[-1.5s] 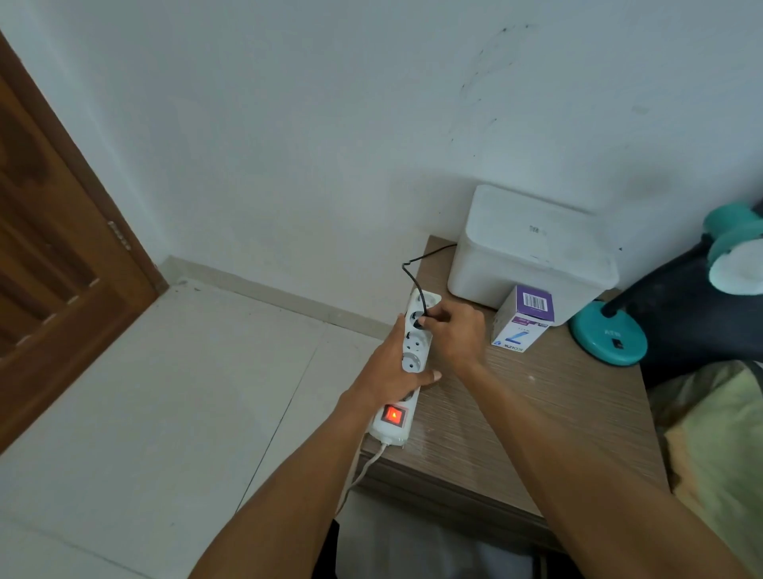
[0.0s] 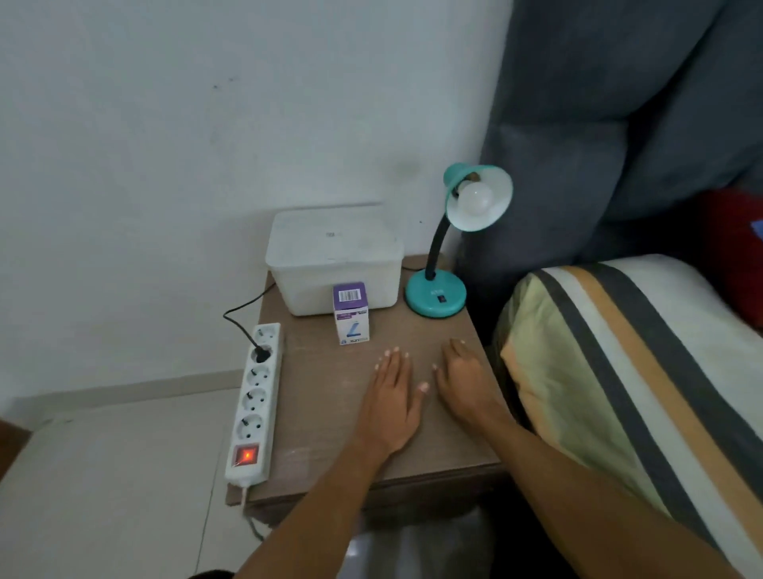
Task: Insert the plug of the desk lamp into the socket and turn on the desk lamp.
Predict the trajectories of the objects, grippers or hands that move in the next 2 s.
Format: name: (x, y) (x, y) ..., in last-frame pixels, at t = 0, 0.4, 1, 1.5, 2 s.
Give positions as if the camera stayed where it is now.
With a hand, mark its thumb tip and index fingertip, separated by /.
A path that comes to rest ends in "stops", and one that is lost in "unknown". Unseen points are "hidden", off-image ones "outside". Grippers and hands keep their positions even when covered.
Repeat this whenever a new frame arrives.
left hand: (424, 382)/(406, 350) (435, 328)/(420, 301) (429, 323)/(419, 301) stops
right hand: (438, 365)/(448, 343) (443, 319)/(452, 298) (443, 322)/(447, 299) stops

